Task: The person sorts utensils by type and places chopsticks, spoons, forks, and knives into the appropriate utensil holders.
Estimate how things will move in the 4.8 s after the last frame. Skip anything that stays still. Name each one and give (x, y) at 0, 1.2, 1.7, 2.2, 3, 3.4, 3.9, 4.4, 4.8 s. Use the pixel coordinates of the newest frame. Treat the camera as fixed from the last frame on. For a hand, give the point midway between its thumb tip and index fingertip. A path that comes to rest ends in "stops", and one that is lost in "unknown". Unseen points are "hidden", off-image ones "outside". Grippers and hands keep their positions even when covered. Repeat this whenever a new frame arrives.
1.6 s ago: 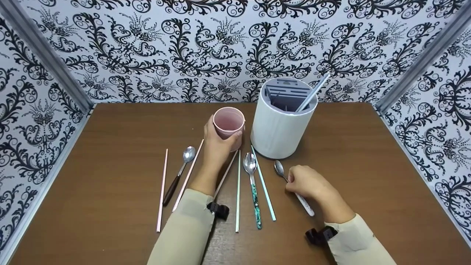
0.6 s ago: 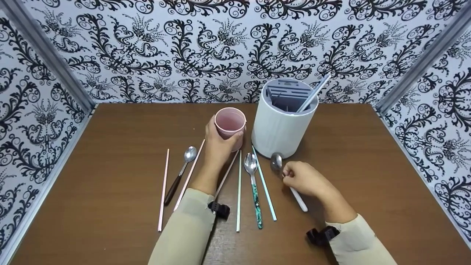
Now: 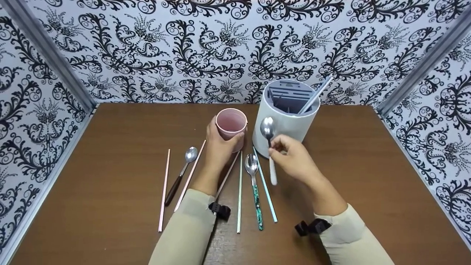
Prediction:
small white-handled spoon: (270, 151) (246, 114) (242, 120) (238, 122) (221, 119) stops
right hand: (271, 152) (247, 117) (242, 125) (240, 128) (239, 130) (242, 133) (250, 141) (257, 153) (257, 163)

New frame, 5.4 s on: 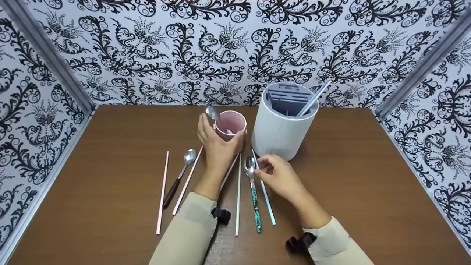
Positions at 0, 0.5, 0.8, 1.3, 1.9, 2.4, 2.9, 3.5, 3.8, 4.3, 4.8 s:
light blue chopstick: (263, 187) (263, 187) (263, 187) (264, 189) (273, 191) (278, 189) (286, 187) (296, 179) (302, 175) (312, 171) (316, 151)
left hand: (225, 124) (243, 123) (258, 123) (270, 125) stops
right hand: (257, 170) (261, 177) (263, 182) (265, 188) (273, 189) (275, 185) (280, 183) (294, 182) (304, 180) (316, 178) (315, 160)

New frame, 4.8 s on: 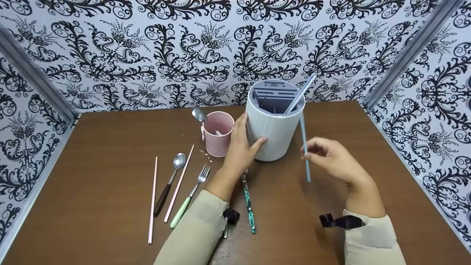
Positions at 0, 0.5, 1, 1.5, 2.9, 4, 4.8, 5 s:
light blue chopstick: (305, 147) (338, 95) (343, 77) (312, 86) (295, 100) stops
right hand: (305, 156) (322, 109) (324, 85) (304, 95) (305, 101) (295, 131) (278, 143) (271, 148)

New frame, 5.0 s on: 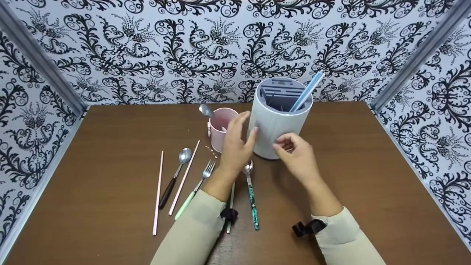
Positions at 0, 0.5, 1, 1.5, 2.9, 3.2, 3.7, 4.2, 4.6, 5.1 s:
large spoon with green patterned handle: (251, 191) (251, 191) (251, 191) (251, 192) (260, 185) (264, 182) (262, 168) (254, 144) (245, 120) (234, 108)
left hand: (254, 122) (229, 118) (219, 119) (225, 124) stops
right hand: (276, 146) (257, 163) (248, 181) (250, 190) (258, 185) (261, 182) (261, 171) (254, 147) (246, 123) (234, 109)

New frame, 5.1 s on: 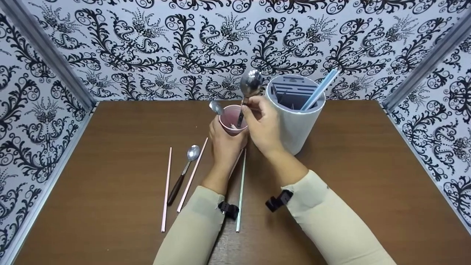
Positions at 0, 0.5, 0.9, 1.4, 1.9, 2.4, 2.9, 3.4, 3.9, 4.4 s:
large spoon with green patterned handle: (244, 105) (238, 113) (231, 116) (225, 115) stops
right hand: (244, 107) (238, 120) (234, 123) (234, 124) (239, 124) (252, 139) (255, 158) (247, 172) (245, 179) (243, 184)

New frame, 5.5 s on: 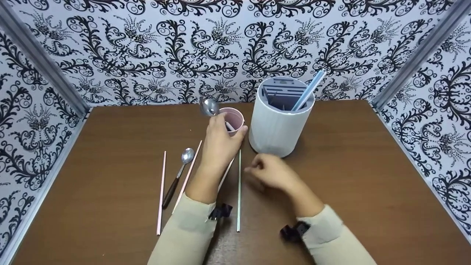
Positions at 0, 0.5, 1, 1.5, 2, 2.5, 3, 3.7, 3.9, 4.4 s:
pale green chopstick: (239, 191) (239, 191) (239, 191) (239, 191) (239, 191) (239, 191) (238, 192) (246, 182) (250, 175) (256, 151)
left hand: (239, 123) (238, 126) (239, 152) (248, 167) (245, 184) (239, 189) (240, 190) (248, 176) (252, 171) (260, 152)
right hand: (250, 173) (304, 137) (307, 126) (302, 124) (299, 124) (298, 124) stops

